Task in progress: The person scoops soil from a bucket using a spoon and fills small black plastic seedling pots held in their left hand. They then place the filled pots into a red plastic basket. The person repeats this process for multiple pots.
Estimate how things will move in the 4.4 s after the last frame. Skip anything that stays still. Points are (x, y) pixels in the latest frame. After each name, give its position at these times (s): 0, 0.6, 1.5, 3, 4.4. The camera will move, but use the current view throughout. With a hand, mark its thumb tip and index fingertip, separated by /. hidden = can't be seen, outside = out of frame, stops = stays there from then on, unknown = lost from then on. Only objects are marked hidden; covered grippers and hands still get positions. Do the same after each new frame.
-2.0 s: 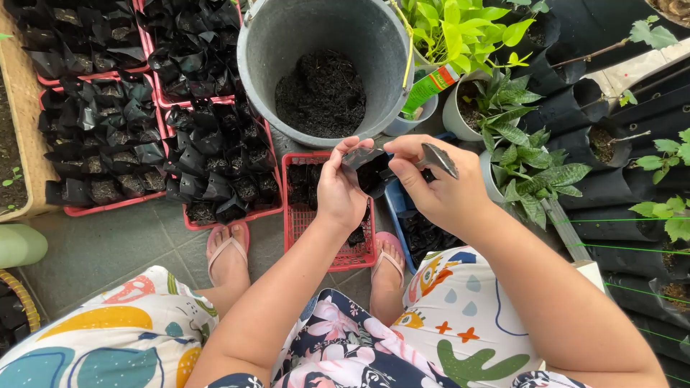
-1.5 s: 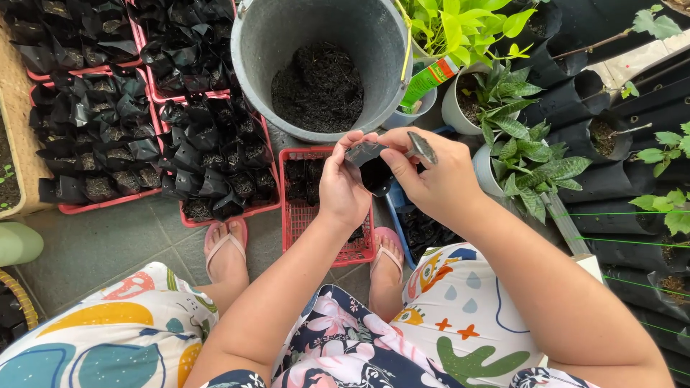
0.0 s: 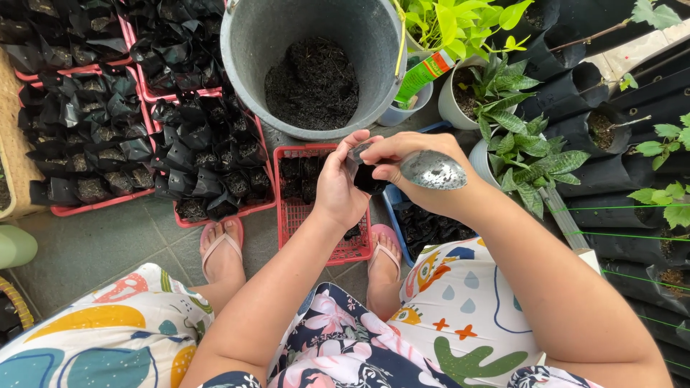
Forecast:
metal spoon: (425, 170) (422, 179) (429, 155) (445, 173) (409, 169)
left hand: (342, 146)/(363, 132) (333, 145)/(352, 130) (332, 149)/(349, 136) (340, 148)/(362, 138) (328, 144)/(349, 126)
right hand: (374, 165)/(369, 159) (381, 159)/(375, 158) (379, 151)/(372, 136) (393, 163)/(383, 150) (368, 157)/(360, 136)

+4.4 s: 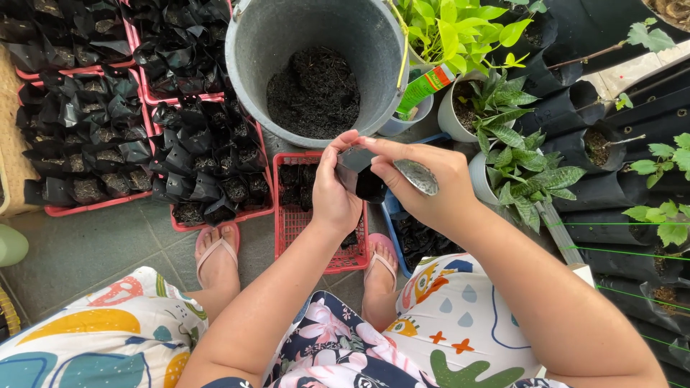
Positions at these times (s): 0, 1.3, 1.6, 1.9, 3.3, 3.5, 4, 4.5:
metal spoon: (412, 176) (423, 159) (427, 170) (465, 121) (397, 137) (420, 141) (439, 158) (435, 160)
small black plastic seedling pot: (361, 175) (366, 183) (365, 185) (355, 175) (311, 199) (307, 220) (313, 221) (314, 220)
left hand: (332, 149)/(353, 133) (346, 155)/(370, 145) (341, 152)/(367, 146) (318, 150)/(345, 145) (312, 197)/(315, 180) (305, 219)/(304, 204) (312, 220)/(301, 208) (305, 216)/(299, 210)
right hand: (373, 163)/(366, 142) (382, 168)/(372, 151) (389, 170)/(379, 152) (427, 120)/(415, 105) (398, 158)/(401, 154) (415, 159)/(409, 152) (427, 177)/(417, 154) (422, 180)/(413, 154)

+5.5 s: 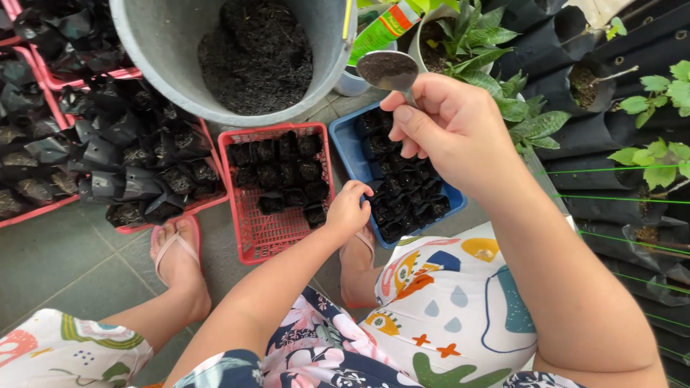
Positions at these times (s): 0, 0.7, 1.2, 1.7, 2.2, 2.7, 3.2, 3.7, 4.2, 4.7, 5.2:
metal spoon: (397, 81) (401, 86) (357, 114) (313, 130) (312, 122) (301, 151) (303, 159) (302, 165) (307, 166) (314, 124) outside
small black plastic seedling pot: hidden hidden (336, 149) (304, 162) (290, 176) (298, 162) (304, 165) (306, 166) (305, 167) (294, 162) (243, 140)
left hand: (363, 205)/(369, 196) (372, 188)/(378, 181) (335, 158)/(332, 137) (297, 173)/(296, 141) (234, 154)/(277, 140) (245, 143)/(281, 136) (252, 148)/(287, 139) (252, 149)/(284, 139) (253, 148)/(285, 138) (242, 147)/(272, 140) (209, 135)/(223, 123)
right hand: (401, 116)/(391, 112) (408, 124)/(392, 117) (361, 158)/(359, 137) (331, 146)/(338, 155) (321, 164)/(314, 165) (298, 166)/(303, 175) (324, 158)/(323, 157) (321, 158)/(323, 161) (330, 157)/(338, 163) (322, 134)/(345, 144) outside

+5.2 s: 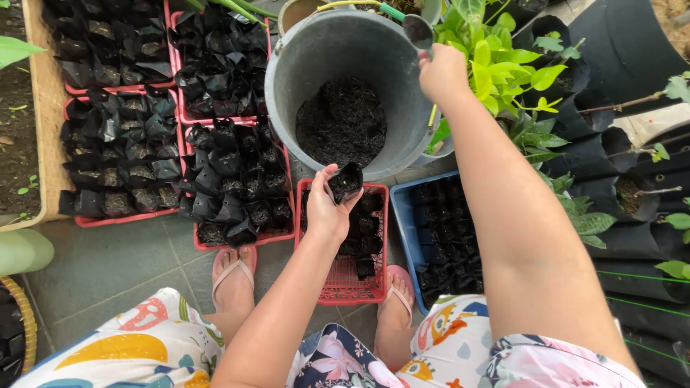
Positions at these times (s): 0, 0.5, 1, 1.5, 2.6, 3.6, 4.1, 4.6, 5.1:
metal spoon: (424, 43) (440, 70) (478, 239) (454, 226) (461, 240) (435, 235) (461, 255) (461, 221) (456, 221)
small black plastic seedling pot: (345, 182) (357, 194) (383, 213) stops
left hand: (321, 174)/(333, 167) (330, 179)/(349, 172) (353, 183)/(379, 184) (359, 184)/(389, 186) (361, 186)/(390, 186) (363, 190)/(386, 187) stops
right hand: (426, 59)/(429, 63) (429, 85)/(412, 99) (427, 223)/(418, 228) (414, 221)/(408, 228) (420, 224)/(410, 232) (405, 217)/(395, 218) (420, 231)/(403, 229) (417, 223)/(404, 224) (421, 221)/(406, 222)

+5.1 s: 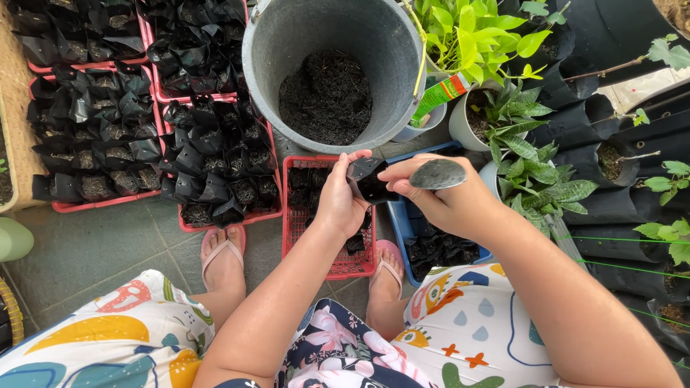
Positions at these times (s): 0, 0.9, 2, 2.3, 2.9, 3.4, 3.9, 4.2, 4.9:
metal spoon: (433, 176) (432, 192) (450, 184) (442, 174) (448, 190) (413, 188) (429, 161) (422, 190) (379, 153)
small black plastic seedling pot: (371, 180) (373, 184) (375, 188) (375, 188) (373, 185) (369, 184) (370, 186) (363, 189) (352, 169)
left hand: (342, 155)/(365, 152) (349, 155)/(375, 156) (350, 158)/(376, 157) (350, 159)/(375, 157) (345, 157)/(370, 156) (345, 158)/(371, 157) (341, 154)/(371, 157) (328, 152)/(364, 156) (322, 135)/(350, 137)
right hand: (398, 177)/(383, 180) (395, 168)/(382, 165) (400, 177)/(382, 181) (397, 178)/(380, 182) (402, 176)/(388, 170) (382, 189)/(371, 186) (392, 170)/(385, 163) (387, 178)/(377, 171) (370, 179)/(375, 151)

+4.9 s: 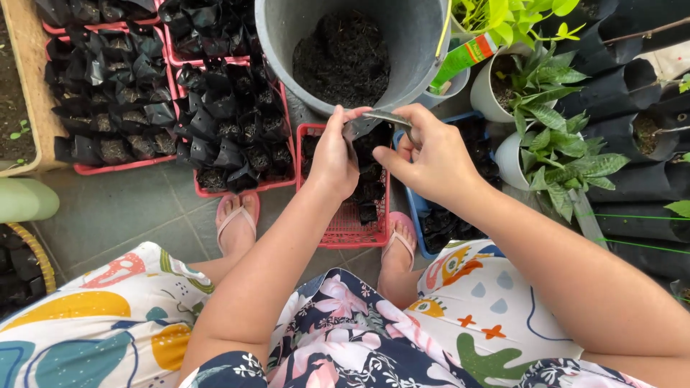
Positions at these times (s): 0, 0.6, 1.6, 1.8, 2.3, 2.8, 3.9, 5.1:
metal spoon: (397, 123) (390, 140) (335, 175) (322, 191) (322, 179) (336, 176) (321, 187) (337, 159)
small black plastic seedling pot: (367, 141) (370, 171) (300, 189) (298, 190) (306, 194) (320, 194) (315, 188) (325, 185)
left hand: (336, 105)/(366, 107) (336, 138)/(355, 148) (286, 178)/(281, 188) (278, 182)/(273, 190) (291, 185)/(287, 192) (308, 195)/(310, 194) (308, 171)/(306, 175) (308, 184)/(313, 178)
right hand: (385, 152)/(392, 121) (396, 164)/(386, 156) (330, 193)/(326, 198) (323, 204)/(311, 206) (320, 195)/(318, 178) (332, 189)/(328, 175) (323, 201)/(319, 197) (339, 176)/(336, 174)

